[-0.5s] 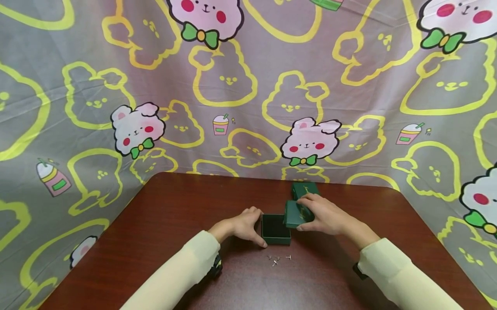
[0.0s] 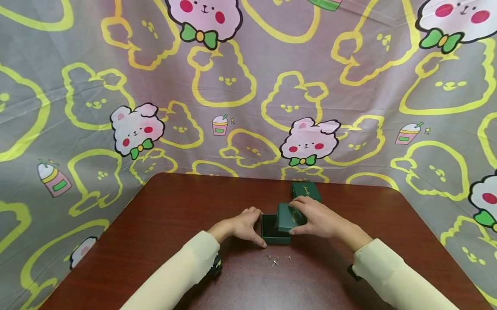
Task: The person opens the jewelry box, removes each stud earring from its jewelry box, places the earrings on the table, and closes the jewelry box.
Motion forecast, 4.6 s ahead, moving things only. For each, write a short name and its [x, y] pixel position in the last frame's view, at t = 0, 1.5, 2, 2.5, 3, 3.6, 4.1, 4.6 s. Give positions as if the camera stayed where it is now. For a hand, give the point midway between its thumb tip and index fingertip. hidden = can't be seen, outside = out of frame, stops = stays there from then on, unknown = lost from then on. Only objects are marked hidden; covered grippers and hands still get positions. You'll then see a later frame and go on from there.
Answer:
green jewelry box lid with gold lettering: [289, 217] [273, 224] [273, 224] [274, 225] [274, 224] [275, 224] [278, 219] hidden
right hand: [288, 219] [272, 226] [275, 226] [277, 229] [277, 229] [278, 229] [282, 221] unknown

